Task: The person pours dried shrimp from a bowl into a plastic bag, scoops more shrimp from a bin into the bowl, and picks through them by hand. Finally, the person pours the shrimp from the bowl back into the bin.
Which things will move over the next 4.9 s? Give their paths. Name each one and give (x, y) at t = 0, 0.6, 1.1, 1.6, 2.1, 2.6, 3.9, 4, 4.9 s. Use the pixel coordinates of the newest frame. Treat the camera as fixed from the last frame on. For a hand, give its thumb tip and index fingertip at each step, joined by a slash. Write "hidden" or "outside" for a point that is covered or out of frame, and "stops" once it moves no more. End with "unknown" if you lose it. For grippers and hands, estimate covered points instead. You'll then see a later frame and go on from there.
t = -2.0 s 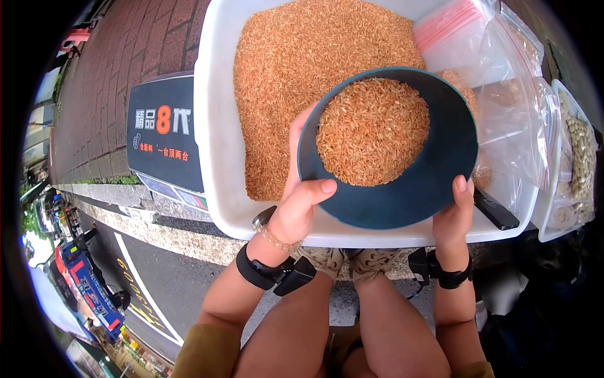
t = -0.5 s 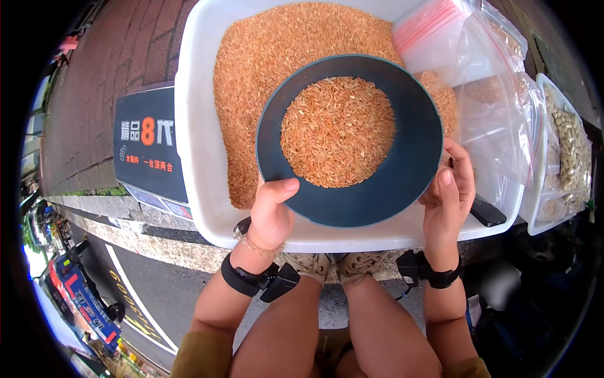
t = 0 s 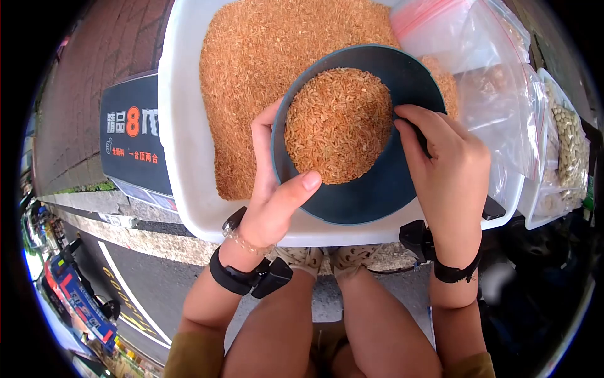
dark teal bowl of dried shrimp: (359, 134) (358, 132) (357, 129) (349, 123) (338, 116) (350, 126) (352, 122) stops
left hand: (317, 174)/(292, 113) (322, 176)/(292, 104) (313, 181)/(290, 112) (286, 176)/(289, 121) (263, 188)/(276, 136) (290, 178)/(273, 115) (303, 167)/(289, 113) (303, 168)/(286, 110) (299, 167)/(278, 105)
right hand: (413, 125)/(413, 112) (399, 107)/(399, 97) (397, 133)/(396, 120) (444, 206)/(421, 211) (491, 181)/(486, 190) (458, 152)/(444, 166) (394, 157)/(391, 137) (396, 155)/(392, 135) (402, 156)/(401, 129)

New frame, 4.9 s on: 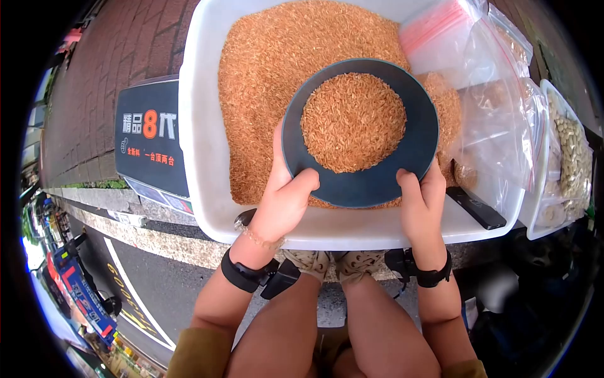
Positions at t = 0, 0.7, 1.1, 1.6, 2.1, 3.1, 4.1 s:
dark teal bowl of dried shrimp: (361, 132) (362, 132) (363, 135) (351, 142) (359, 159) (361, 156) (357, 145)
left hand: (312, 177)/(293, 118) (318, 187)/(297, 124) (331, 189)/(296, 122) (316, 181)/(296, 132) (336, 192)/(303, 120) (320, 187)/(310, 129) (283, 177)/(314, 143)
right hand: (406, 168)/(405, 144) (409, 167)/(408, 154) (413, 165)/(409, 157) (423, 163)/(447, 131) (366, 168)/(369, 154) (463, 155)/(468, 152) (424, 158)/(420, 144)

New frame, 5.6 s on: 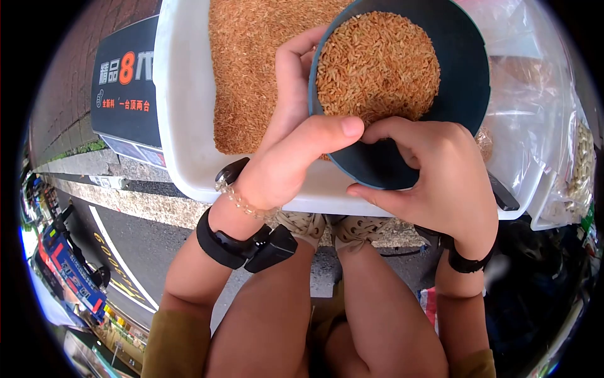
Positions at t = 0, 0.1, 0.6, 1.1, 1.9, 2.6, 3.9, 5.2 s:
dark teal bowl of dried shrimp: (399, 90) (401, 91) (398, 91) (398, 79) (399, 79) (393, 76) (405, 62) (426, 103)
left hand: (328, 88)/(320, 26) (326, 89)/(323, 27) (314, 78)/(329, 27) (307, 72)/(336, 36) (272, 93)/(337, 64) (281, 88)/(336, 55) (324, 124)/(324, 54) (285, 131)/(336, 77)
right hand: (371, 181)/(388, 139) (373, 186)/(386, 143) (375, 197)/(386, 167) (512, 207)/(516, 183) (495, 149)/(491, 147) (482, 132)/(469, 108) (496, 114)/(463, 139) (520, 131)/(474, 99)

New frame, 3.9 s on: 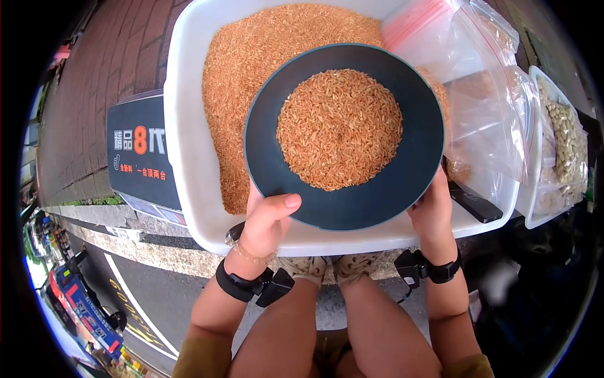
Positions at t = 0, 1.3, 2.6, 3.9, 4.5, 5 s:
dark teal bowl of dried shrimp: (344, 136) (363, 165) (320, 120) (341, 123) (341, 120) (336, 125)
left hand: (290, 198)/(288, 141) (262, 211)/(299, 157) (294, 173)/(270, 127) (302, 185)/(273, 128) (300, 176)/(299, 143) (301, 178)/(308, 146)
right hand: (433, 151)/(409, 179) (463, 156)/(416, 141) (355, 170)/(357, 160) (358, 180)/(361, 169) (355, 177)/(356, 167) (355, 180)/(354, 168)

